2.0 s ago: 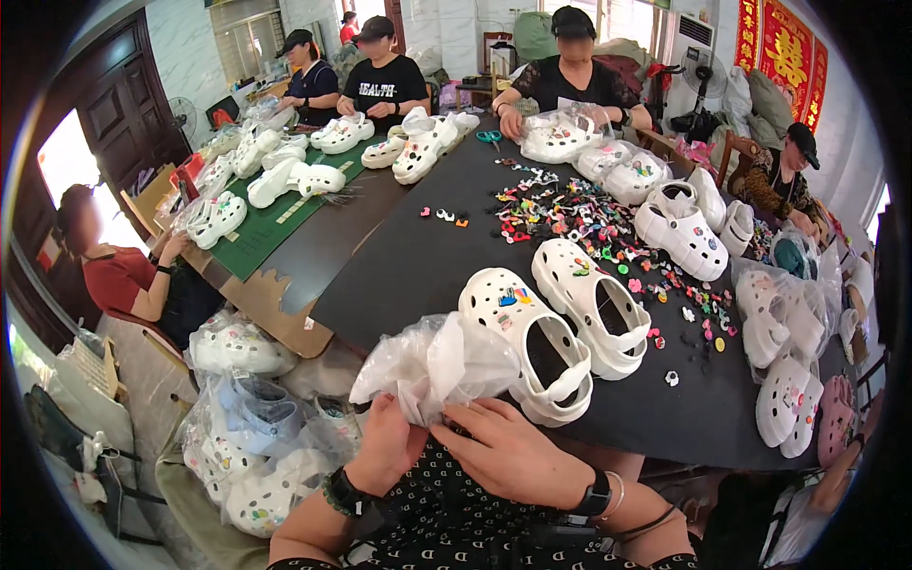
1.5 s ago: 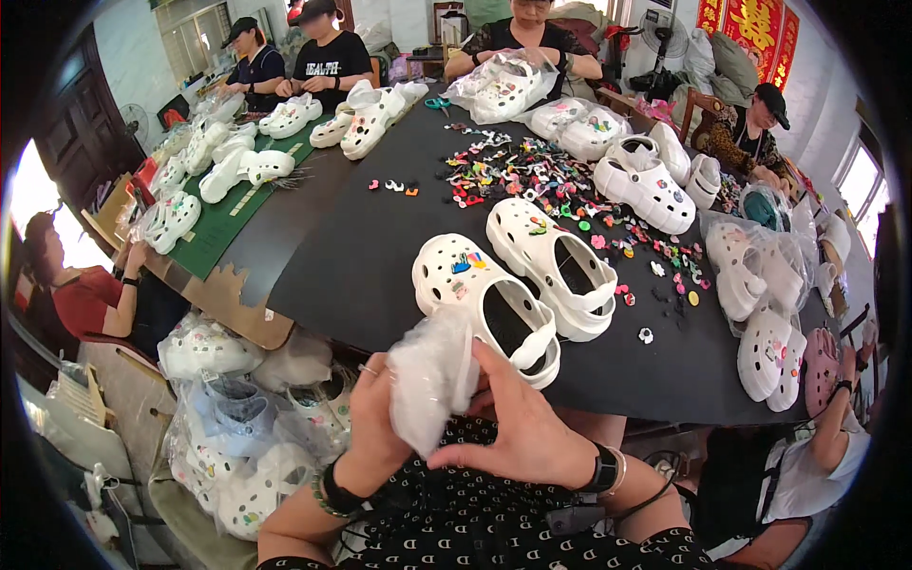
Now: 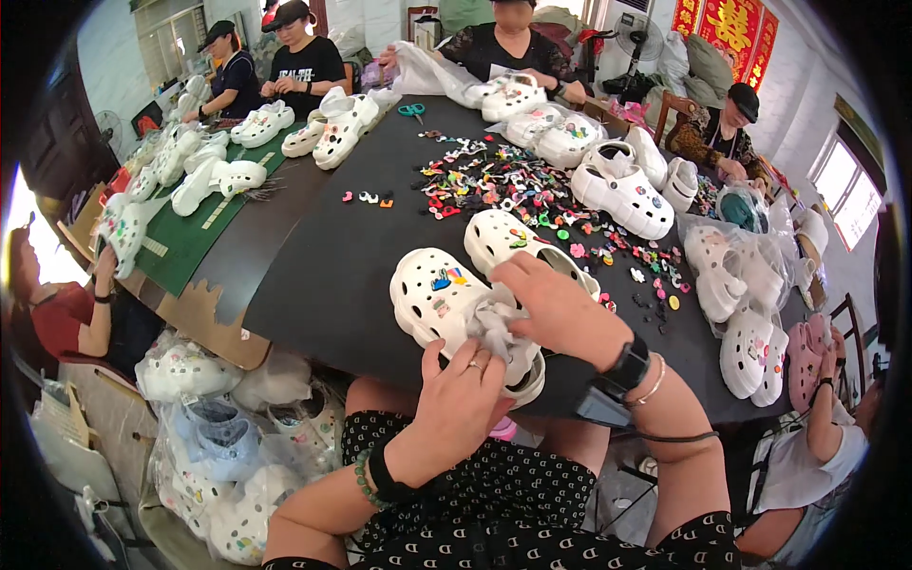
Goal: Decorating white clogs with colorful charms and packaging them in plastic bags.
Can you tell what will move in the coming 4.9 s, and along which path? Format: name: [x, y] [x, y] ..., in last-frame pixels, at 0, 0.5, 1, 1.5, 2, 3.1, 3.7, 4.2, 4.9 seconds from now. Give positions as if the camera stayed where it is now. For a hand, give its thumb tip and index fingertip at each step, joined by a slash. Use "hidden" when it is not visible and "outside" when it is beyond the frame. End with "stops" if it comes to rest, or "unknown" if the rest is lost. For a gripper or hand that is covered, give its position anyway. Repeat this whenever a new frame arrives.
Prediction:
crumpled clear plastic bag: [494, 325] [486, 323] [493, 333] [382, 309] [343, 283] stops
white clog with blue and yellow charms: [456, 316] [454, 317] [463, 317] [406, 269] [378, 282] stops
white clog with green and red charms: [522, 254] [522, 254] [525, 277] [503, 337] [470, 335] [459, 343] stops
left hand: [506, 403]/[501, 362] [510, 409]/[509, 348] [487, 403]/[490, 365] [329, 327]/[337, 323] [321, 293]/[331, 268] [473, 363]/[476, 339] [478, 371]/[476, 336] [474, 361]/[470, 330] [482, 361]/[482, 331]
right hand: [516, 325]/[500, 286] [492, 318]/[478, 280] [577, 347]/[573, 304] [387, 399]/[418, 336] [407, 416]/[401, 373] [519, 412]/[515, 356] [610, 315]/[614, 308] [561, 283]/[572, 265] [570, 277]/[576, 270]

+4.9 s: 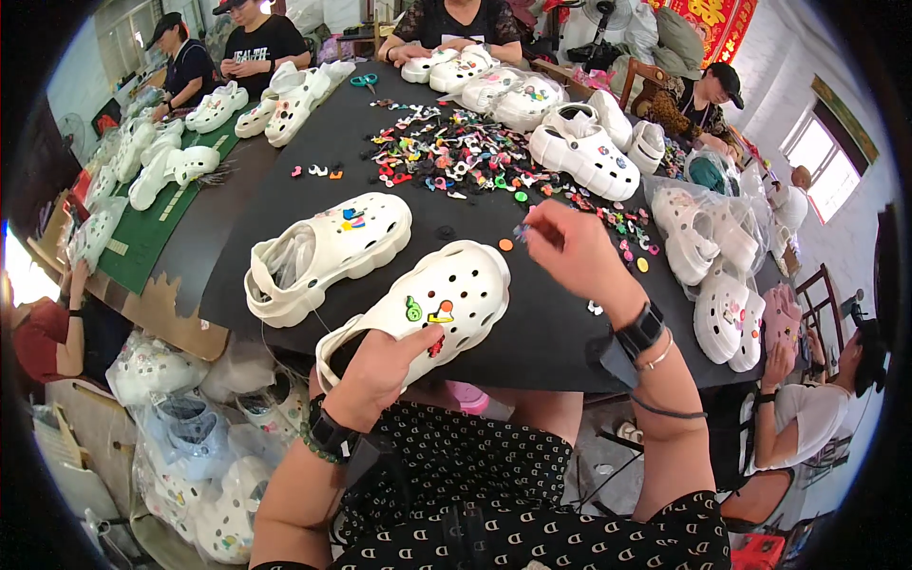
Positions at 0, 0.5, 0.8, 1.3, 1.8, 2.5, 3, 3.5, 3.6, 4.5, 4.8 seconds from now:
white clog with green and red charms: [418, 313] [412, 314] [409, 314] [410, 317] [409, 322] [414, 332] [414, 320] stops
round blue pinwheel charm: [520, 232] [465, 303] [462, 300] [454, 299] hidden hidden [455, 307] [454, 299] [453, 299] [462, 304] [466, 293]
left hand: [440, 330]/[440, 299] [445, 330]/[446, 296] [445, 332]/[445, 297] [448, 339]/[444, 296] [454, 346]/[448, 312] [464, 350]/[458, 318] [449, 330]/[447, 294] [451, 331]/[447, 296] [449, 335]/[444, 301] [417, 284]/[440, 312] [370, 269]/[393, 299]
right hand: [531, 238]/[538, 231] [477, 303]/[479, 290] [489, 299]/[487, 294] [482, 287]/[459, 240] [479, 292]/[446, 244] [494, 314]/[464, 259] [474, 296]/[467, 251] [477, 299]/[459, 256] [477, 300]/[460, 256] [484, 341]/[463, 253] [475, 339]/[466, 255]

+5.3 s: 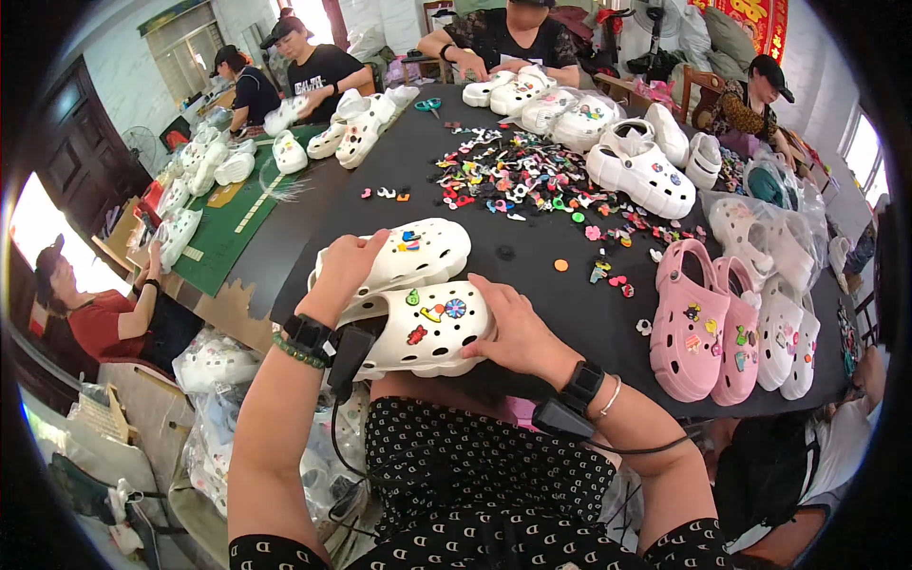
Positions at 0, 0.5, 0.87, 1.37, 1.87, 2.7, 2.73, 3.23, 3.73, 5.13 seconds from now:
white clog with blue and yellow charms: [392, 259] [397, 259] [398, 261] [397, 260] [394, 263] [393, 267] [395, 266] [391, 272] [391, 270] [348, 247]
white clog with green and red charms: [413, 329] [423, 340] [423, 340] [423, 340] [423, 340] [423, 340] [423, 340] [423, 340] [423, 340] [388, 282]
round blue pinwheel charm: [455, 308] [443, 339] [443, 339] [443, 339] [443, 339] [443, 339] [443, 339] [443, 339] [443, 339] hidden
small red and white charm: hidden hidden hidden [603, 248] [470, 242] [454, 257] [455, 257] [447, 263] [446, 260] hidden
left hand: [380, 234]/[364, 259] [389, 259]/[365, 270] [394, 269]/[373, 275] [400, 274]/[377, 277] [403, 285]/[386, 285] [405, 293]/[392, 293] [404, 294]/[392, 293] [407, 296]/[399, 294] [404, 293]/[395, 295] [326, 282]/[326, 281]
right hand: [466, 354]/[476, 278] [558, 283]/[562, 267] [591, 259]/[615, 255] [598, 239]/[599, 236] [478, 244]/[468, 230] [458, 246]/[432, 204] [457, 256]/[428, 208] [453, 258]/[418, 211] [453, 261]/[432, 219] [541, 284]/[538, 261]

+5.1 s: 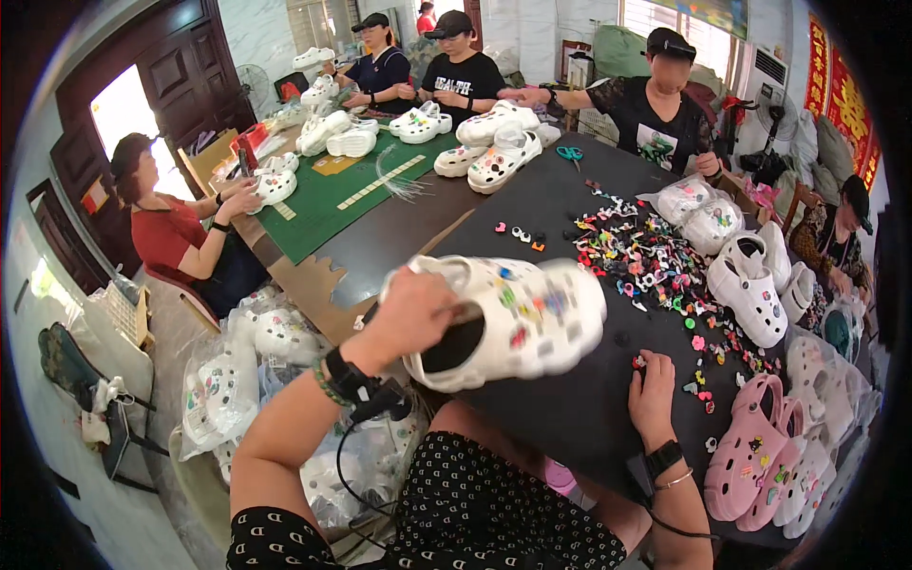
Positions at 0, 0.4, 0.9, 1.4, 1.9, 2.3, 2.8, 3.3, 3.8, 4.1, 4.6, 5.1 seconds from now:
white clog with blue and yellow charms: [477, 282] [319, 215] [345, 249] stops
white clog with green and red charms: [506, 331] [395, 162] [368, 205] stops
clear plastic shoe bag: [218, 395] [218, 395] [218, 395] [210, 394] [226, 286] [579, 332] [585, 378] [569, 378] [562, 367] [464, 358] [338, 350] [372, 492]
white clog with pink and number charms: [204, 402] [204, 402] [204, 402] [200, 409] [222, 307] [570, 349] [574, 401] [549, 401] [550, 417] [622, 415] [585, 384] [608, 401]
white clog with green and pastel charms: [235, 385] [235, 385] [235, 385] [231, 375] [236, 266] [586, 310] [589, 337] [570, 333] [556, 336] [651, 324] [650, 347] [669, 373]
left hand: [445, 311]/[446, 310] [373, 187]/[358, 179] [317, 281]/[302, 266] [215, 363]/[210, 364] [182, 294]/[187, 283] [477, 319]/[503, 307] [534, 420]/[545, 351] [452, 357]/[450, 330] [455, 344]/[471, 352] [345, 304]/[351, 300] [217, 311]/[223, 296] [241, 403]/[269, 354]
right hand: [639, 375]/[645, 353] [642, 380]/[643, 359] [643, 373]/[644, 354] [646, 369]/[645, 350] [634, 367]/[638, 355] [658, 363]/[672, 351] [653, 381]/[656, 381] [607, 370]/[610, 332] [615, 376]/[612, 364] [670, 390]/[693, 372] [618, 390]/[643, 380] [463, 518]/[471, 407]

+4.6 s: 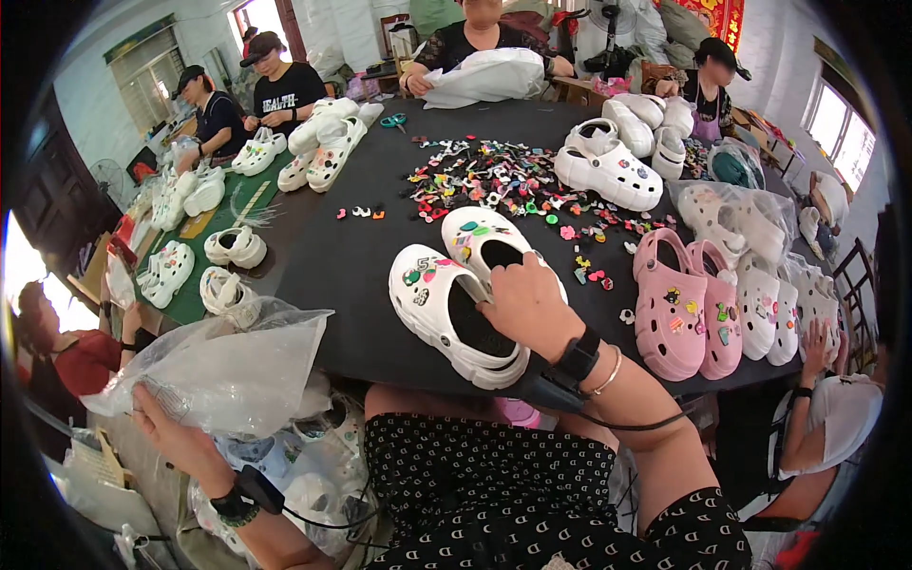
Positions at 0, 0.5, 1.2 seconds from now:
clear plastic shoe bag: [221, 373] [245, 456] [315, 376]
left hand: [137, 392]/[140, 380] [166, 442]/[177, 400] [340, 411]/[368, 380]
right hand: [490, 308]/[511, 289] [385, 477]/[321, 371] [384, 410]/[357, 384]

